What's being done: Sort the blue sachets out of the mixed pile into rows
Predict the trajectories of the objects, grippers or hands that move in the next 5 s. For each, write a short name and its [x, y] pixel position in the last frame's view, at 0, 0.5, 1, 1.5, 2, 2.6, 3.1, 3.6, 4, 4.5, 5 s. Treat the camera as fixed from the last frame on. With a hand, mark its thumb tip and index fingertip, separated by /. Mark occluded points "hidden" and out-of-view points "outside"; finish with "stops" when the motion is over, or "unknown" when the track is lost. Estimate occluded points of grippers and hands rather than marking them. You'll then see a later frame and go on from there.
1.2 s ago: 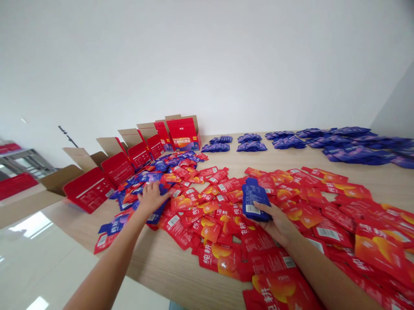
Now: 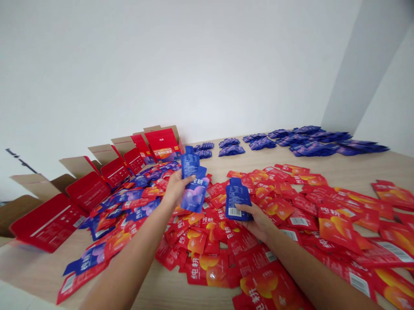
stack of blue sachets: [237, 201] [241, 198] [241, 198] [250, 192] [249, 197] [251, 195] [246, 195] [245, 196] [245, 196] [247, 196] [249, 199]
few blue sachets: [193, 179] [217, 178] [228, 176] [221, 198] [232, 190] [218, 203] [218, 203] [223, 213] [218, 194] [240, 197] hidden
left hand: [196, 176]/[195, 172] [220, 174]/[217, 173] [224, 184]/[225, 178] [251, 200]/[253, 195] [229, 186]/[240, 181] [238, 192]/[242, 185] [234, 194]/[232, 199] [229, 209]/[222, 197] [215, 189]/[216, 190] [233, 189]/[234, 192] [242, 187]/[247, 185]
right hand: [235, 205]/[236, 199] [237, 201]/[237, 194] [238, 199]/[240, 194] [248, 192]/[245, 191] [252, 192]/[247, 190] [247, 192]/[247, 189] [244, 194]/[245, 191] [244, 195]/[246, 193] [243, 195]/[246, 192] [249, 192]/[247, 192] [240, 199]/[243, 197]

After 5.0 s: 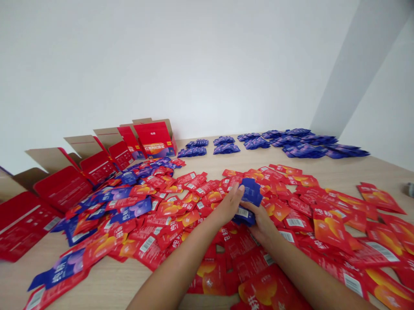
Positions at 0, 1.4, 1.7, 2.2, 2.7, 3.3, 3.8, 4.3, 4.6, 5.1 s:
stack of blue sachets: [248, 201] [242, 202] [245, 199] [248, 198] [246, 198] [233, 198] [225, 196] [225, 199] [226, 199] [231, 195]
left hand: [241, 188]/[245, 185] [222, 155]/[219, 150] [228, 178]/[222, 172] [239, 190]/[234, 184] [238, 196]/[248, 199] [230, 204]/[228, 195] [227, 205]/[216, 192] [225, 204]/[215, 190] [221, 198]/[216, 192] [226, 201]/[218, 192]
right hand: [239, 201]/[241, 197] [239, 199]/[240, 198] [244, 194]/[243, 192] [244, 194]/[242, 193] [248, 191]/[244, 190] [239, 196]/[240, 192] [240, 196]/[240, 193] [233, 204]/[233, 199] [237, 200]/[236, 195] [246, 193]/[247, 188]

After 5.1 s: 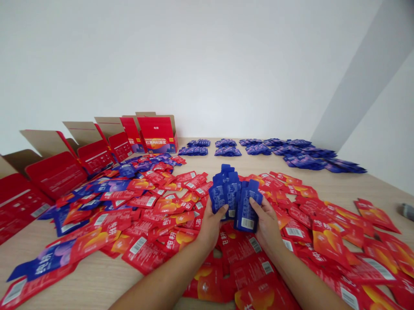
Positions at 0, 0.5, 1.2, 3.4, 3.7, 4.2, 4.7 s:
stack of blue sachets: [233, 198] [237, 204] [245, 207] [242, 207] [243, 212] stops
blue sachet: hidden hidden hidden [202, 160] [240, 198] [243, 203] [237, 204]
blue sachet: hidden hidden hidden [205, 164] [243, 209] [245, 214] [244, 215]
left hand: [229, 204]/[220, 194] [248, 223]/[234, 201] [248, 197]/[232, 193] [195, 167]/[194, 159] [234, 192]/[243, 195] [232, 193]/[248, 195] [231, 195]/[240, 194]
right hand: [250, 198]/[249, 193] [244, 203]/[246, 195] [243, 200]/[237, 199] stops

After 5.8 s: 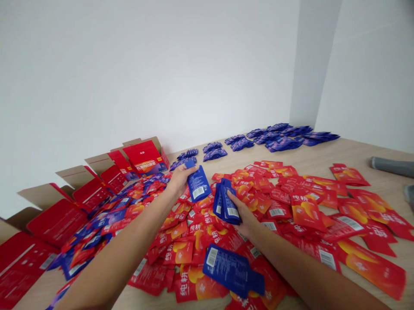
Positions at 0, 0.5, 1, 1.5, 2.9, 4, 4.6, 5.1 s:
stack of blue sachets: [226, 203] [227, 206] [230, 200] [228, 191] [223, 200] [217, 201] [219, 195] [220, 197]
blue sachet: [197, 182] [229, 201] hidden hidden hidden hidden hidden hidden
blue sachet: [231, 270] [231, 270] [243, 277] [224, 222] hidden hidden hidden hidden
left hand: [203, 169]/[197, 169] [227, 183]/[223, 173] [232, 307]/[247, 265] [228, 242]/[224, 208] [230, 226]/[220, 198] [228, 221]/[216, 201] [229, 213]/[219, 199] [226, 210]/[218, 202]
right hand: [224, 193]/[221, 195] [231, 189]/[222, 190] [229, 191]/[226, 191] [227, 192]/[224, 192] [218, 210]/[228, 185] [215, 210]/[220, 194] [216, 204]/[219, 191] [216, 203]/[218, 193]

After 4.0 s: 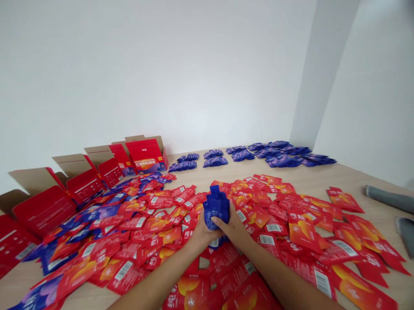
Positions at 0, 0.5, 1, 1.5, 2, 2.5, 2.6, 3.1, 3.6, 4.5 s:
stack of blue sachets: [216, 209] [219, 204] [220, 205] [213, 225] [226, 222] [214, 223] [211, 223] [198, 240] [197, 221] [209, 239]
left hand: [225, 231]/[215, 209] [227, 223]/[218, 208] [225, 220]/[217, 211] [211, 225]/[210, 220] [218, 220]/[215, 215] [212, 217]/[212, 225] [208, 215]/[212, 226] [202, 219]/[201, 220] [201, 218]/[195, 212] [213, 262]/[200, 227]
right hand: [213, 218]/[219, 203] [216, 212]/[219, 199] [217, 211]/[218, 201] [209, 218]/[207, 216] [219, 214]/[218, 215] [205, 211]/[212, 212] [201, 208]/[211, 210] [200, 230]/[201, 220] [199, 241]/[204, 219] [213, 257]/[216, 221]

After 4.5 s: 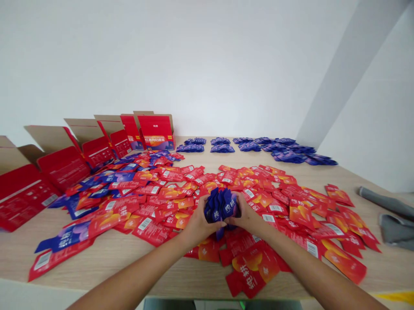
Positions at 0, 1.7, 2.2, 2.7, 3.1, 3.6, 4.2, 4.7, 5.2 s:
stack of blue sachets: [221, 208] [255, 171] [260, 152] stops
left hand: [226, 223]/[214, 197] [254, 163]/[256, 169] unknown
right hand: [224, 221]/[227, 195] [260, 168]/[254, 169] [263, 148]/[262, 150] [263, 152]/[262, 151] [263, 153]/[260, 152] [258, 154]/[259, 153] [259, 154]/[262, 154] [265, 151]/[261, 155] [268, 151]/[261, 155]

